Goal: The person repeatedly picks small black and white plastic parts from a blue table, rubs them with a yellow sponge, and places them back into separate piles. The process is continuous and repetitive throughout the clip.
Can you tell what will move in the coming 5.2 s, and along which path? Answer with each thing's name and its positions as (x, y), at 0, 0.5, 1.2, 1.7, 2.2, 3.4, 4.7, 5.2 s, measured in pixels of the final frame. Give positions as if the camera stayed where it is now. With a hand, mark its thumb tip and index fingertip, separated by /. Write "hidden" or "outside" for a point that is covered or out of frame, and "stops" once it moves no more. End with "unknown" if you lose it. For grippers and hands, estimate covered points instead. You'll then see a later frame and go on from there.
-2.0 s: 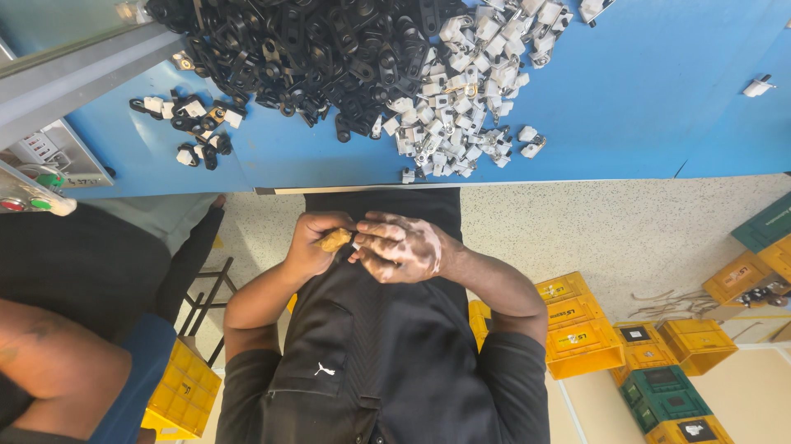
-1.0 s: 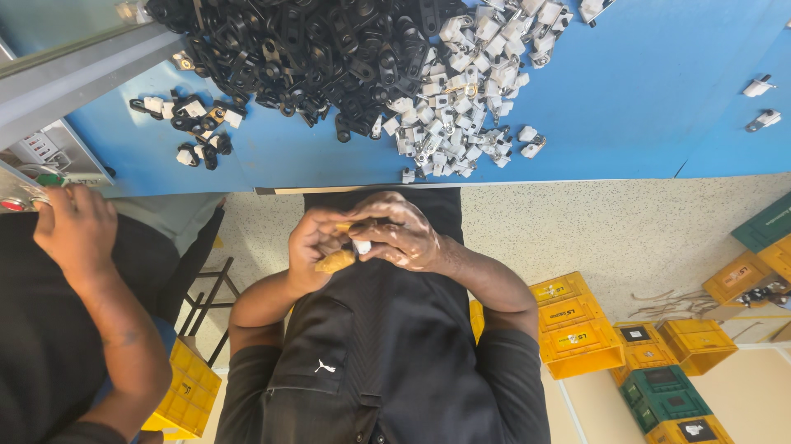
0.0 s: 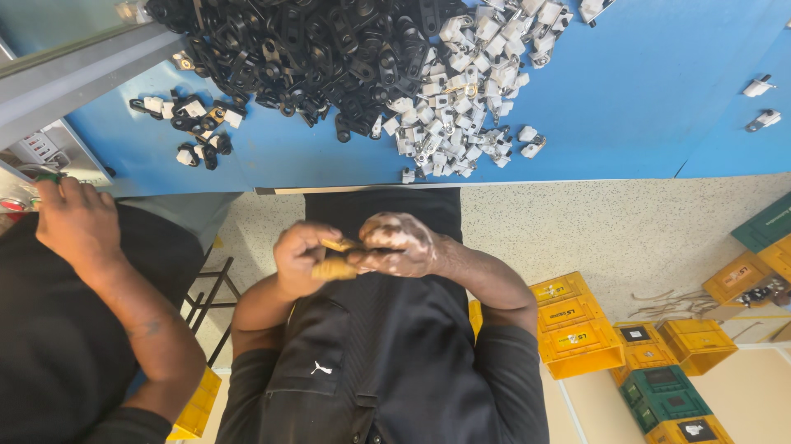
black plastic link: (351, 252) (347, 251) (343, 257) (314, 204) hidden hidden hidden hidden
white plastic clip: hidden hidden (352, 264) (322, 211) hidden hidden hidden hidden
black plastic link: (342, 128) (342, 128) (342, 128) (342, 128) (342, 128) (352, 244) (345, 264) (332, 250)
white plastic clip: (408, 175) (408, 175) (408, 175) (408, 175) (385, 195) hidden (359, 267) (342, 257)
left hand: (345, 266)/(333, 241) (347, 270)/(332, 253) (340, 253)/(330, 240) (303, 213)/(295, 206) (327, 154)/(336, 140) (350, 245)/(354, 227) (336, 267)/(325, 249) (327, 242)/(309, 231)
right hand: (355, 262)/(367, 260) (344, 265)/(354, 255) (348, 249)/(341, 238) (358, 225)/(345, 202) (390, 197)/(379, 189) (372, 244)/(370, 243) (349, 280)/(346, 278) (351, 256)/(339, 230)

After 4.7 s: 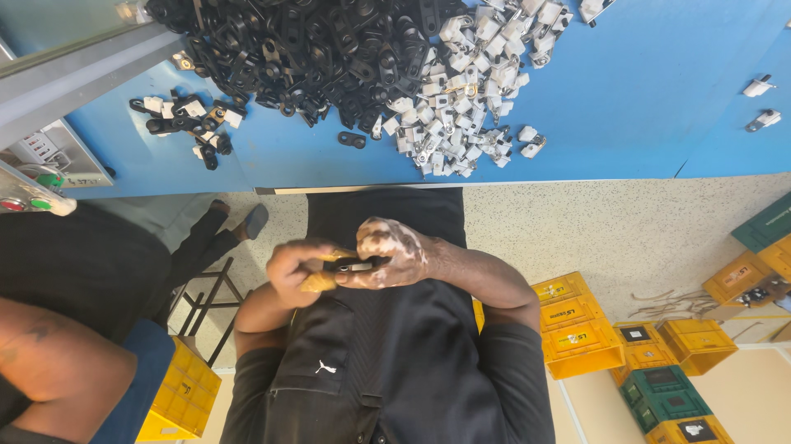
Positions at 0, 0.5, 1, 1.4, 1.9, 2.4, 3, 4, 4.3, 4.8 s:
black plastic link: (345, 263) (331, 248) (325, 260) (228, 161) hidden hidden hidden hidden hidden hidden
white plastic clip: (358, 266) (341, 256) (338, 265) (239, 162) hidden hidden hidden hidden hidden hidden
black plastic link: hidden hidden hidden hidden hidden (340, 197) (349, 242) (342, 252) (351, 254) (347, 246)
white plastic clip: hidden hidden hidden hidden hidden (375, 238) (357, 242) (361, 255) (362, 258) (354, 257)
left hand: (336, 267)/(325, 249) (327, 241)/(308, 230) (315, 266)/(307, 250) (234, 161)/(214, 154) (360, 154)/(359, 138) (327, 197)/(335, 181) (345, 237)/(350, 225) (347, 271)/(336, 231) (346, 262)/(338, 243) (342, 261)/(323, 255)
right hand: (348, 279)/(346, 277) (350, 255)/(339, 229) (338, 272)/(346, 253) (389, 175)/(386, 160) (376, 144)/(372, 133) (380, 246)/(376, 224) (360, 246)/(365, 242) (358, 257)/(354, 241) (358, 262)/(366, 246) (350, 259)/(360, 248)

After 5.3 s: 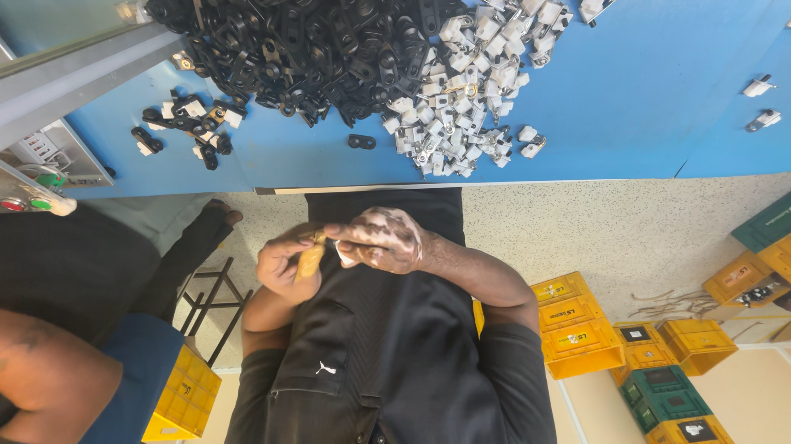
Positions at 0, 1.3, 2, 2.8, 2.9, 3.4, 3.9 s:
black plastic link: (331, 243) (227, 150) stops
white plastic clip: (345, 255) (238, 162) stops
black plastic link: (361, 142) (363, 141) (306, 190) (343, 235) (335, 242) (344, 247) (342, 260)
white plastic clip: hidden hidden (371, 240) (347, 249) (344, 250) (351, 257) (352, 268)
left hand: (317, 249)/(303, 240) (350, 157)/(360, 144) (286, 189)/(296, 174) (345, 242)/(340, 224) (344, 250)/(331, 237) (348, 258)/(329, 232) (338, 269)/(321, 244)
right hand: (351, 246)/(361, 235) (382, 142)/(374, 116) (380, 261)/(364, 246) (361, 243)/(351, 239) (346, 246)/(343, 238) (351, 260)/(356, 251) (349, 276)/(356, 259)

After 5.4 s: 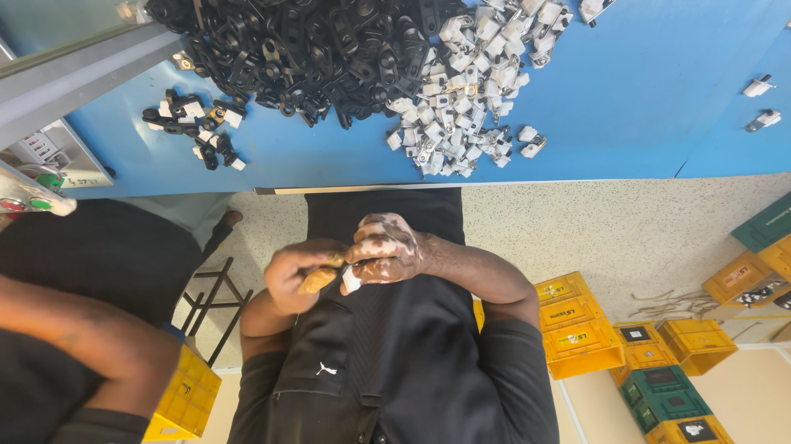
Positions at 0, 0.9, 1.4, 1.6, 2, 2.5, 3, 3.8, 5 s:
black plastic link: hidden hidden (398, 174) (398, 174) (416, 178) (372, 213) (363, 241) (365, 244) (360, 251)
white plastic clip: hidden (379, 149) (403, 228) (425, 197) (429, 186) (388, 217) (382, 230) (374, 250) hidden
left hand: (334, 274)/(323, 258) (341, 135)/(354, 125) (362, 163)/(357, 141) (373, 177)/(373, 155) (395, 189)/(410, 186) (369, 215)/(376, 197) (362, 248)/(357, 230) (361, 250)/(351, 225) (366, 266)/(348, 251)
right hand: (350, 285)/(357, 269) (386, 158)/(380, 140) (402, 238)/(396, 223) (421, 206)/(422, 195) (427, 193)/(427, 179) (388, 223)/(393, 212) (381, 255)/(375, 247) (373, 261)/(373, 239) (373, 265)/(386, 260)

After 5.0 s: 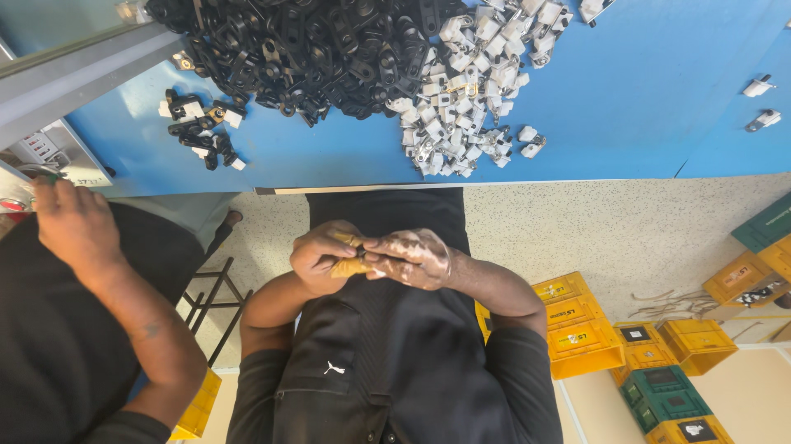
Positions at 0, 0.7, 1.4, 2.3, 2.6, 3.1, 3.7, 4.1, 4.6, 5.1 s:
black plastic link: (361, 252) (352, 268) (211, 149) hidden hidden hidden hidden hidden hidden hidden
white plastic clip: hidden (360, 279) (219, 154) hidden hidden hidden hidden hidden hidden hidden
black plastic link: hidden hidden hidden (329, 179) (332, 194) (351, 221) (375, 249) (369, 236) (378, 232) (365, 250)
white plastic clip: hidden hidden hidden (395, 214) (388, 239) (390, 242) (382, 242) (377, 243) (390, 235) hidden
left hand: (367, 267)/(348, 251) (348, 279)/(334, 241) (207, 150)/(161, 147) (315, 190)/(324, 159) (321, 198)/(323, 175) (336, 232)/(341, 211) (375, 261)/(379, 237) (369, 246)/(366, 227) (360, 245)/(361, 233) (363, 265)/(356, 235)
right hand: (373, 266)/(386, 260) (356, 296)/(372, 271) (410, 196)/(400, 175) (398, 217)/(398, 208) (396, 247)/(391, 243) (391, 251)/(391, 237) (389, 257)/(389, 253) (372, 242)/(391, 237) (377, 255)/(389, 230) (366, 276)/(384, 254)

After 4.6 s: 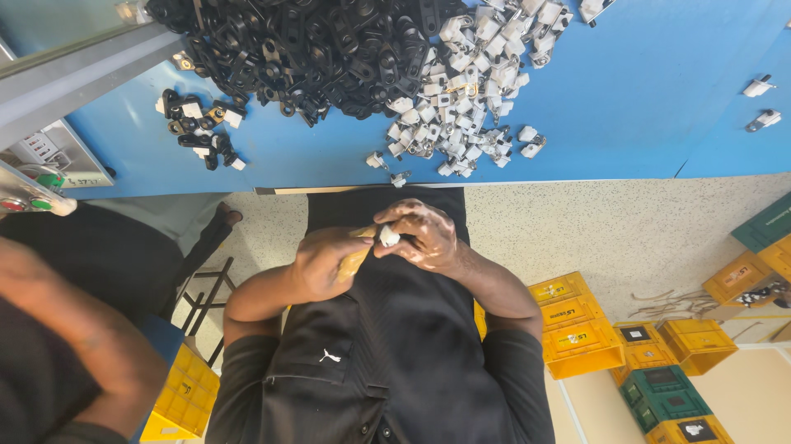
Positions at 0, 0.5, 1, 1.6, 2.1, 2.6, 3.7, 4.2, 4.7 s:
black plastic link: (377, 233) (364, 251) (354, 254) (343, 266) (349, 254) (314, 182) (130, 96) stops
white plastic clip: (389, 236) hidden hidden (352, 280) (358, 265) (322, 191) (143, 103) stops
black plastic link: hidden hidden hidden hidden hidden hidden (354, 185) (345, 219) (342, 237)
white plastic clip: (398, 180) (398, 180) (398, 180) (398, 180) (398, 180) hidden (371, 189) (364, 213) hidden
left hand: (359, 245)/(361, 233) (363, 266)/(355, 236) (336, 277)/(320, 267) (328, 290)/(330, 254) (351, 265)/(339, 254) (308, 194)/(296, 184) (346, 206)/(353, 165) (326, 225)/(339, 203) (331, 240)/(347, 235)
right hand: (376, 256)/(388, 230) (365, 277)/(383, 255) (355, 279)/(359, 254) (344, 277)/(372, 268) (350, 266)/(367, 261) (369, 218)/(355, 204) (375, 192)/(368, 182) (372, 216)/(369, 207) (354, 257)/(352, 254)

